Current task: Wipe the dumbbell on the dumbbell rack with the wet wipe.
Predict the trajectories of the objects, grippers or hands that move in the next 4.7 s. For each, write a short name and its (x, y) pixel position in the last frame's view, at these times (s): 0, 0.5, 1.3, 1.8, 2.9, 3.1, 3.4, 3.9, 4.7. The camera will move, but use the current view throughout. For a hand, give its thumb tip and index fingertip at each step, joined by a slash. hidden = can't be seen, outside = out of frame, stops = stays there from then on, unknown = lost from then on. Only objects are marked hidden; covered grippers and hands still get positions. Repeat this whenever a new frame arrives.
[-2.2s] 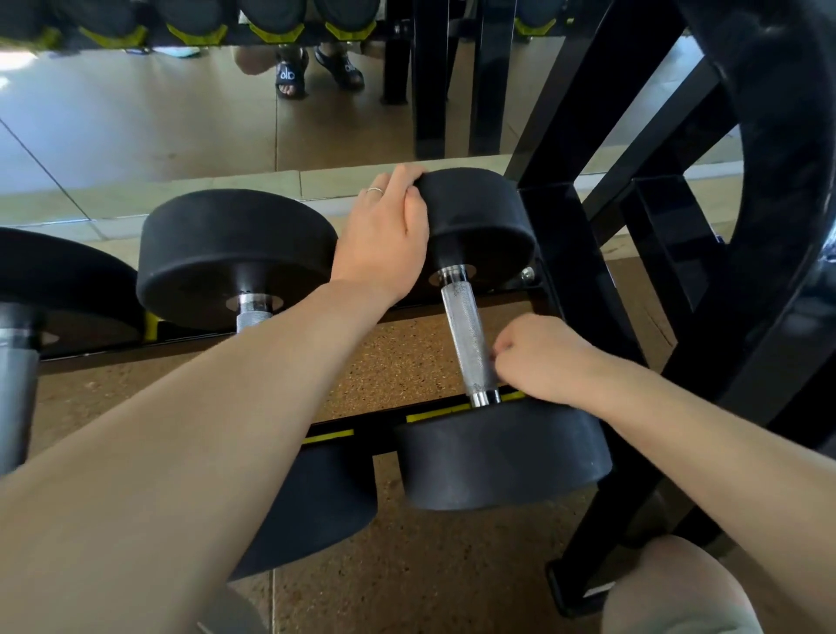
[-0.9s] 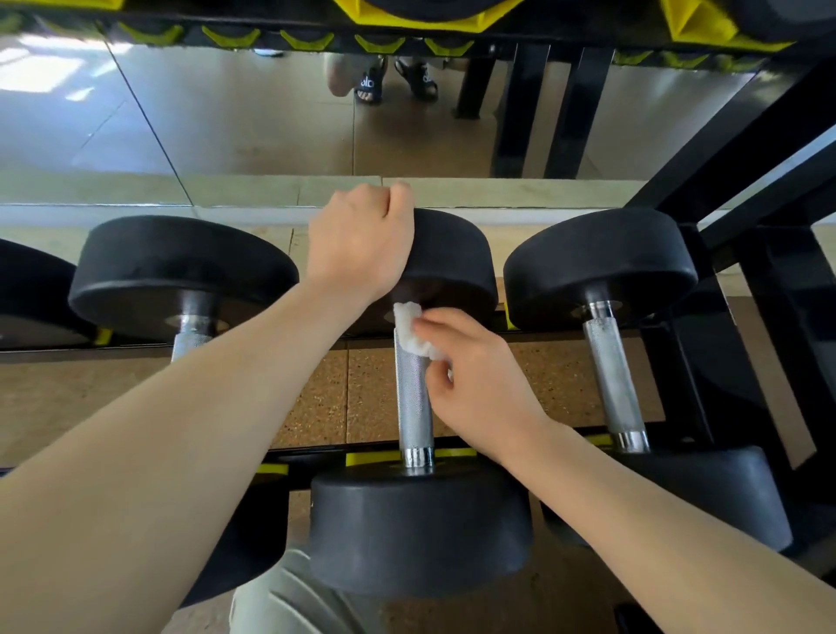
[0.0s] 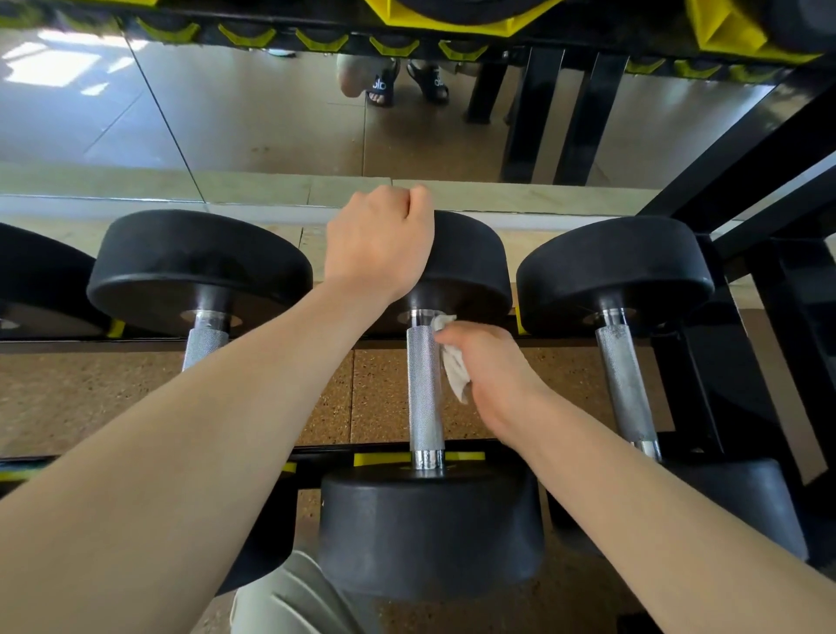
white wet wipe: (452, 361) (408, 393) (377, 459) (456, 456) (441, 331) (428, 329) (428, 407) (417, 364) (435, 459)
right hand: (436, 337)/(425, 340) (434, 384)/(404, 398) (403, 440)/(380, 452) (459, 457)/(478, 483) (456, 321)/(419, 310) (417, 382)/(397, 390) (446, 406)/(381, 386) (439, 389)/(416, 368) (426, 446)/(439, 470)

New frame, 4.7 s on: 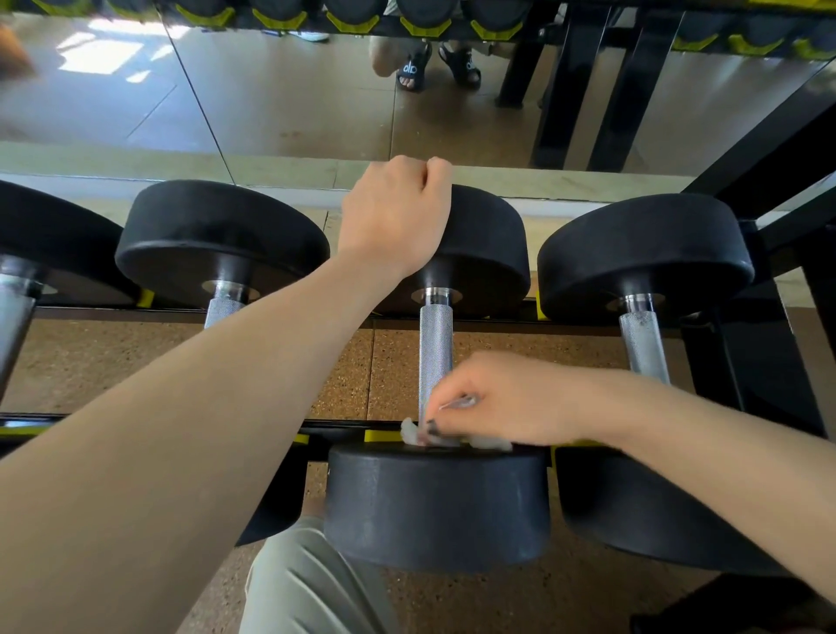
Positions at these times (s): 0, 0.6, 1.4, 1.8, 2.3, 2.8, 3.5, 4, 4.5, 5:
white wet wipe: (441, 435) (490, 444) (355, 378) (283, 343) (213, 273) (223, 280) (201, 318) (253, 308) (210, 333) (151, 426)
left hand: (425, 156)/(432, 209) (424, 159)/(426, 212) (424, 163)/(406, 214) (329, 149)/(346, 168) (164, 157)/(150, 209) (158, 159)/(149, 215) (158, 159)/(160, 215) (159, 161)/(145, 211) (158, 163)/(147, 213) (159, 161)/(157, 212)
right hand: (432, 422)/(445, 447) (482, 431)/(506, 449) (471, 430)/(493, 449) (297, 340)/(265, 323) (186, 332)/(193, 304) (209, 317)/(204, 294) (232, 315)/(218, 309) (247, 308)/(249, 287) (202, 319)/(203, 326) (111, 429)/(176, 446)

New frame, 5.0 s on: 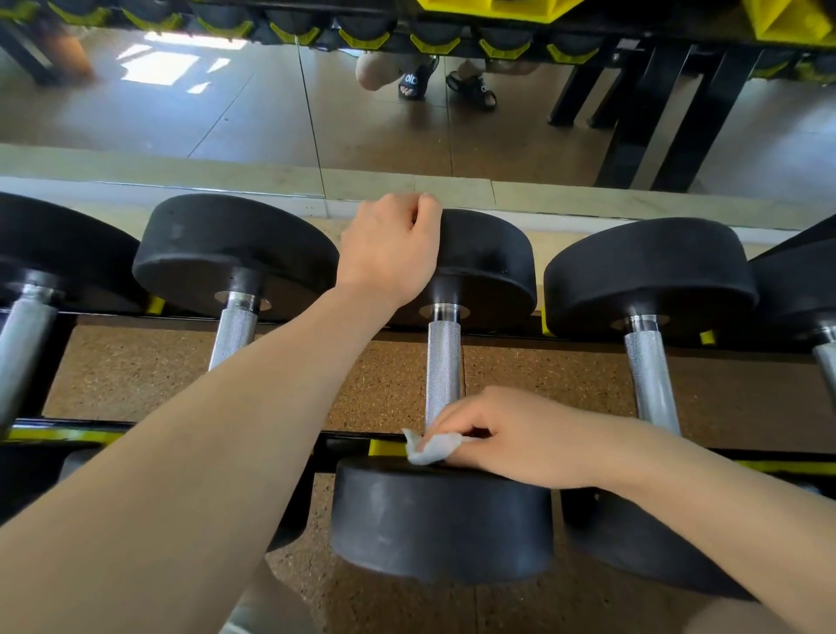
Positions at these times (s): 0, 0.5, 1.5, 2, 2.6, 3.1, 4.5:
white wet wipe: (434, 447) (466, 443) (482, 418) (478, 325) (481, 328) (427, 384) (474, 435)
right hand: (421, 451)/(441, 467) (458, 454)/(466, 464) (475, 419)/(479, 436) (483, 318)/(472, 326) (487, 334)/(488, 323) (427, 379)/(420, 380) (467, 440)/(474, 450)

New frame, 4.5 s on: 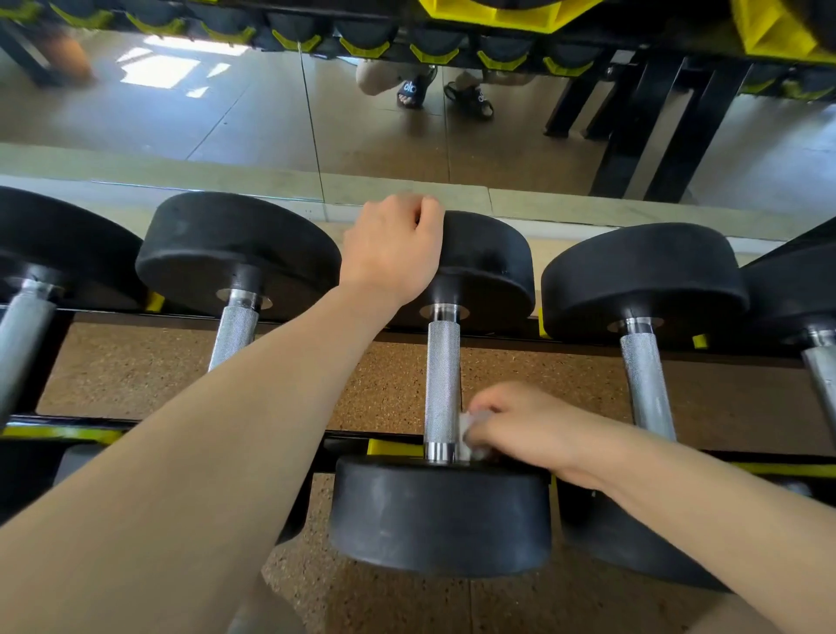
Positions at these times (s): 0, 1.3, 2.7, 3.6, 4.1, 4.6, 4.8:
white wet wipe: (473, 433) (433, 448) (175, 300) (243, 326) (218, 320) (212, 352) (196, 339)
left hand: (424, 196)/(423, 242) (423, 198)/(420, 247) (178, 171)/(206, 211) (172, 192)/(204, 211) (164, 194)/(206, 206) (167, 195)/(195, 209) (167, 197)/(199, 209)
right hand: (467, 438)/(473, 448) (437, 437)/(485, 458) (226, 338)/(196, 314) (244, 311)/(250, 314) (208, 334)/(214, 303) (204, 382)/(188, 360) (200, 357)/(177, 322)

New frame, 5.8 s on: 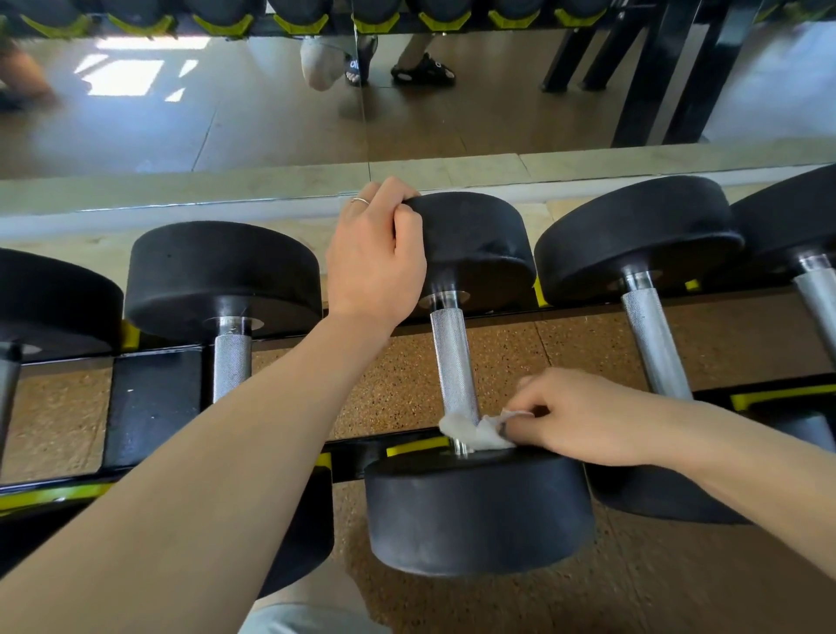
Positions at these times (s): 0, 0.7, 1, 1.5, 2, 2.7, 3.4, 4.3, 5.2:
white wet wipe: (478, 430) (475, 433) (459, 435) (482, 317) (403, 347) (488, 424) (450, 437) (202, 338) (250, 354)
left hand: (398, 204)/(419, 214) (397, 204)/(418, 213) (395, 205)/(414, 213) (396, 205)/(415, 212) (397, 206)/(414, 212) (394, 204)/(417, 214) (364, 196)/(364, 199) (139, 223)/(141, 262) (136, 227)/(162, 263)
right hand: (493, 426)/(526, 448) (473, 435)/(484, 444) (451, 430)/(466, 442) (481, 309)/(483, 309) (409, 351)/(406, 351) (493, 426)/(495, 445) (437, 444)/(457, 455) (222, 350)/(214, 336) (250, 335)/(241, 338)

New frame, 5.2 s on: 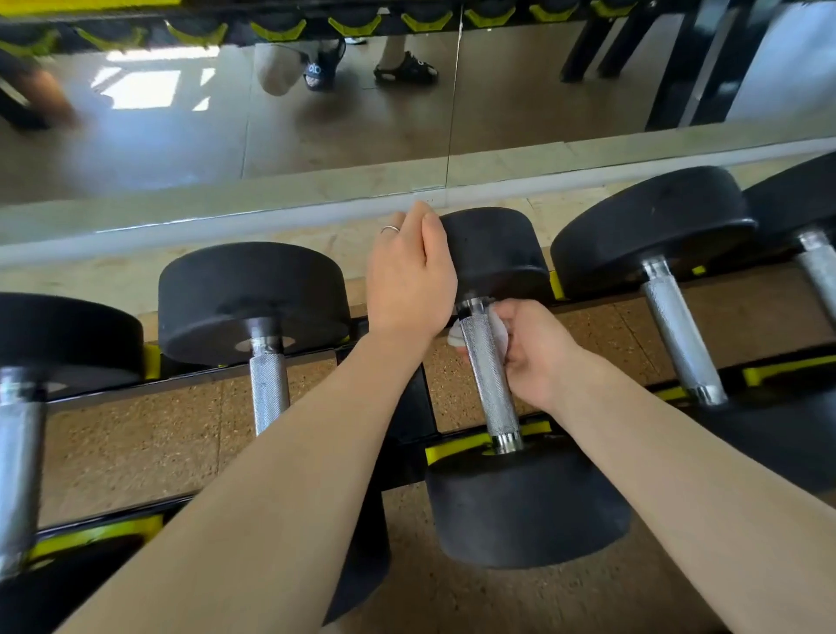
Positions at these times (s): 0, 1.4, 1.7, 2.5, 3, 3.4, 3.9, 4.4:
white wet wipe: (481, 333) (528, 419) (523, 402) (491, 308) (523, 427) (554, 418) (453, 466) (209, 380)
left hand: (420, 218)/(430, 251) (419, 218)/(431, 248) (418, 216)/(432, 246) (419, 219)/(431, 247) (417, 218)/(428, 251) (416, 217)/(424, 249) (416, 226)/(416, 237) (210, 230)/(231, 266)
right hand: (486, 315)/(463, 321) (528, 434)/(547, 439) (529, 405)/(545, 424) (487, 310)/(476, 324) (538, 421)/(561, 448) (569, 411)/(575, 431) (468, 454)/(478, 480) (264, 387)/(232, 372)

